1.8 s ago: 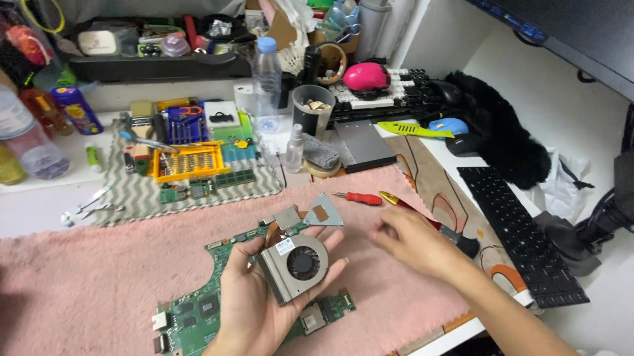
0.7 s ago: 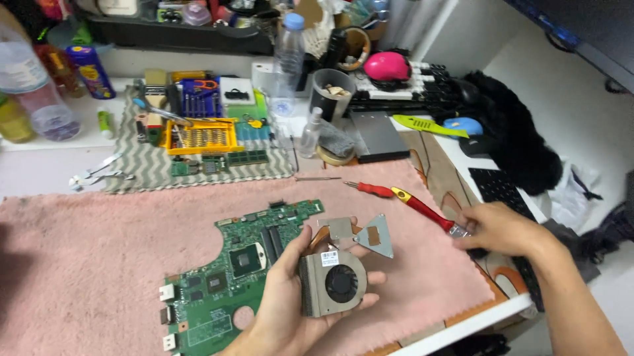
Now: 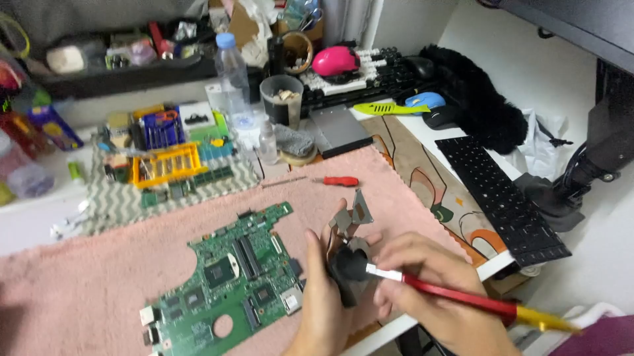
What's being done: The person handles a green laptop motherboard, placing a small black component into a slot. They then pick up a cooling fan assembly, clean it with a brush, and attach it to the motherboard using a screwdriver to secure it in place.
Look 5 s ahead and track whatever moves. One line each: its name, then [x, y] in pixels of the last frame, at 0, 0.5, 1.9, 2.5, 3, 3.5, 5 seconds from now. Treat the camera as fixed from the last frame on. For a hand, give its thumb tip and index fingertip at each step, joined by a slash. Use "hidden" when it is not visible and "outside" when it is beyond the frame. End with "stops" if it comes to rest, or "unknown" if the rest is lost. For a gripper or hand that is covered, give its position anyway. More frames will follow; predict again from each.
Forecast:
cooling fan and heatsink assembly: [346, 247] [346, 246] [349, 254] [352, 241] [358, 231] [346, 245] [354, 253]
red and gold handled brush: [456, 296] [484, 277] [468, 307] [462, 253] [460, 233] [463, 232] [496, 247]
left hand: [307, 231]/[352, 207] [336, 238]/[333, 197] [311, 230]/[355, 206] [304, 230]/[349, 198] [316, 236]/[360, 198] [310, 217]/[347, 217] [333, 227]/[329, 211]
right hand: [383, 293]/[375, 279] [379, 286]/[383, 274] [378, 292]/[382, 295] [386, 246]/[384, 250] [395, 227]/[390, 236] [398, 244]/[390, 249] [420, 225]/[420, 221]

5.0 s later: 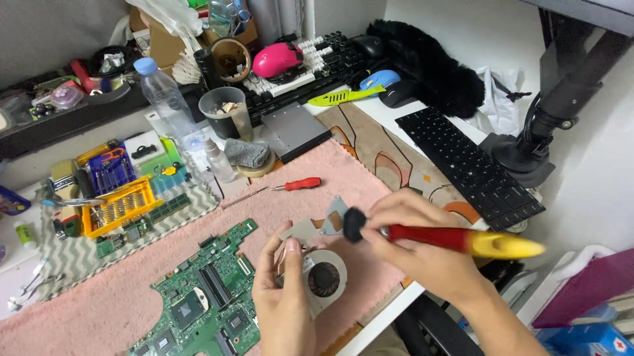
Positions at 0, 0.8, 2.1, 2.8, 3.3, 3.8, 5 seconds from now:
cooling fan and heatsink assembly: [319, 265] [308, 261] [319, 276] [308, 315] [286, 290] [305, 270] [123, 318]
red and gold handled brush: [446, 238] [433, 233] [436, 252] [431, 168] [355, 196] stops
left hand: [291, 244]/[288, 226] [260, 241]/[333, 217] [300, 247]/[339, 246] [284, 253]/[343, 287] [247, 279]/[267, 254] [265, 260]/[281, 245] outside/[81, 293]
right hand: [374, 226]/[374, 221] [355, 270]/[354, 267] [351, 262]/[352, 262] [366, 194]/[374, 192] [333, 219]/[325, 208] [311, 291]/[293, 246] [180, 290]/[179, 293]

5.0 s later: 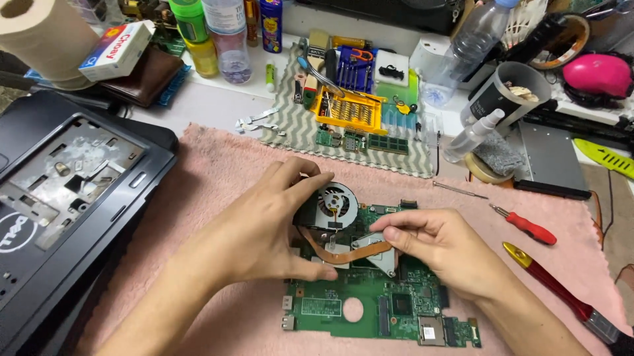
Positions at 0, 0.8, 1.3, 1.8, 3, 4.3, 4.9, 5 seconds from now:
cooling fan and heatsink assembly: [335, 220] [330, 229] [331, 224] [323, 213] [325, 219] stops
red-handled screwdriver: [528, 226] [528, 226] [528, 226] [528, 226] [528, 226] [522, 224] [504, 221] [470, 227]
left hand: [333, 288]/[331, 176] [333, 274]/[325, 185] [336, 265]/[330, 180] [326, 266]/[325, 181] [328, 283]/[316, 195] [333, 286]/[332, 194] stops
right hand: [382, 234]/[369, 231] [368, 272]/[361, 240] [369, 270]/[361, 235] [331, 254]/[325, 245] [330, 237]/[332, 235] [523, 202]/[517, 194] [486, 225]/[493, 192] [453, 233]/[456, 194]

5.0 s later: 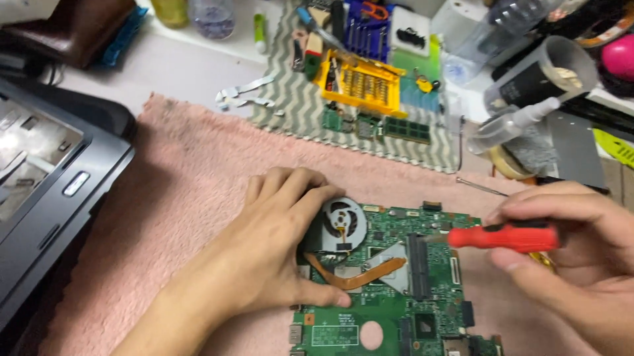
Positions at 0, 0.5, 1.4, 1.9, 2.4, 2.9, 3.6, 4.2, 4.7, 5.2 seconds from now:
cooling fan and heatsink assembly: [341, 240] [337, 237] [334, 240] [334, 242] [333, 240] [333, 239] [330, 240] [320, 237] [325, 237] [325, 239]
red-handled screwdriver: [498, 237] [382, 252] [375, 260] [359, 257] [356, 253] [364, 253] [374, 243] [357, 242] hidden hidden
left hand: [350, 316]/[343, 197] [347, 312]/[339, 195] [341, 320]/[333, 197] [341, 319]/[332, 197] [341, 314]/[333, 195] [342, 315]/[333, 194] [343, 315]/[330, 203] [344, 297]/[326, 206] [345, 298]/[333, 195] [346, 298]/[335, 196]
right hand: [499, 259]/[509, 212] [376, 270]/[367, 232] [369, 282]/[356, 256] [391, 315]/[354, 263] [411, 344]/[356, 264] [405, 277]/[362, 261] [362, 262]/[348, 227] [364, 270]/[339, 255] [365, 260]/[350, 259] [354, 260]/[366, 239]

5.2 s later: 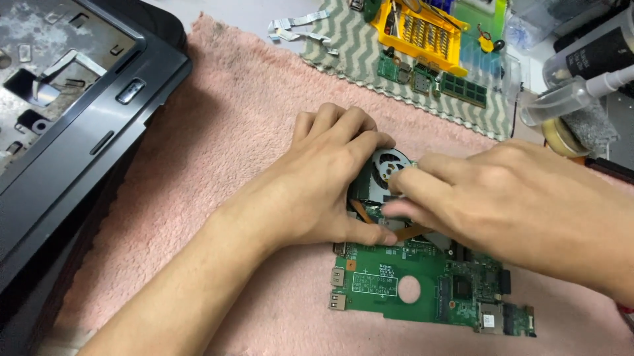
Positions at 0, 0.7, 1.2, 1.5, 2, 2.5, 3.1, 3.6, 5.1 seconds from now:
cooling fan and heatsink assembly: [376, 190] [380, 187] [393, 198] [398, 185] [398, 184] [395, 196] [394, 199] [399, 199] [401, 198]
left hand: [394, 250]/[391, 146] [400, 249]/[395, 148] [397, 249]/[418, 171] [392, 248]/[412, 227] [390, 249]/[410, 229] [392, 248]/[416, 208] [406, 248]/[420, 177] [400, 249]/[420, 175] [399, 251]/[428, 177]
right hand: [406, 213]/[420, 194] [403, 219]/[420, 208] [453, 232]/[453, 218] [443, 231]/[446, 221] [427, 225]/[451, 212] [453, 229]/[443, 222] [428, 222]/[449, 210] [423, 226]/[468, 209] [411, 227]/[463, 223]

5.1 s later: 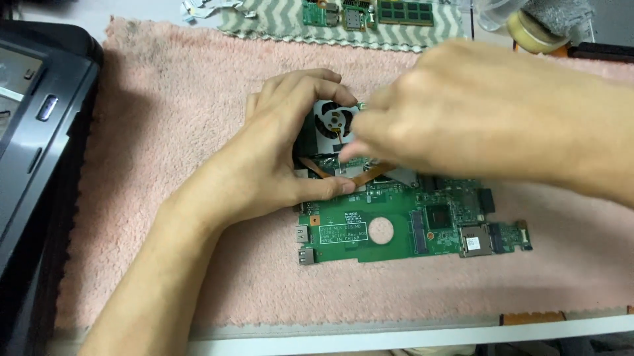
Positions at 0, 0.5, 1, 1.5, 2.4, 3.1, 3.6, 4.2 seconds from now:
cooling fan and heatsink assembly: [333, 140] [335, 144] [333, 143] [336, 145] [340, 132] [379, 168] [384, 170] [389, 172]
red-handled screwdriver: hidden hidden hidden [421, 140] [443, 181] [479, 162] [487, 175] hidden
left hand: [348, 194]/[352, 111] [350, 192]/[348, 109] [351, 192]/[348, 106] [351, 194]/[353, 132] [355, 194]/[363, 173] [394, 201]/[401, 133] [402, 190]/[403, 142] [406, 196]/[409, 143]
right hand: [362, 168]/[410, 150] [367, 164]/[417, 148] [365, 165]/[382, 136] [381, 164]/[390, 152] [433, 191]/[429, 178] [439, 191]/[427, 165] [452, 197]/[436, 171] [436, 191]/[440, 185]

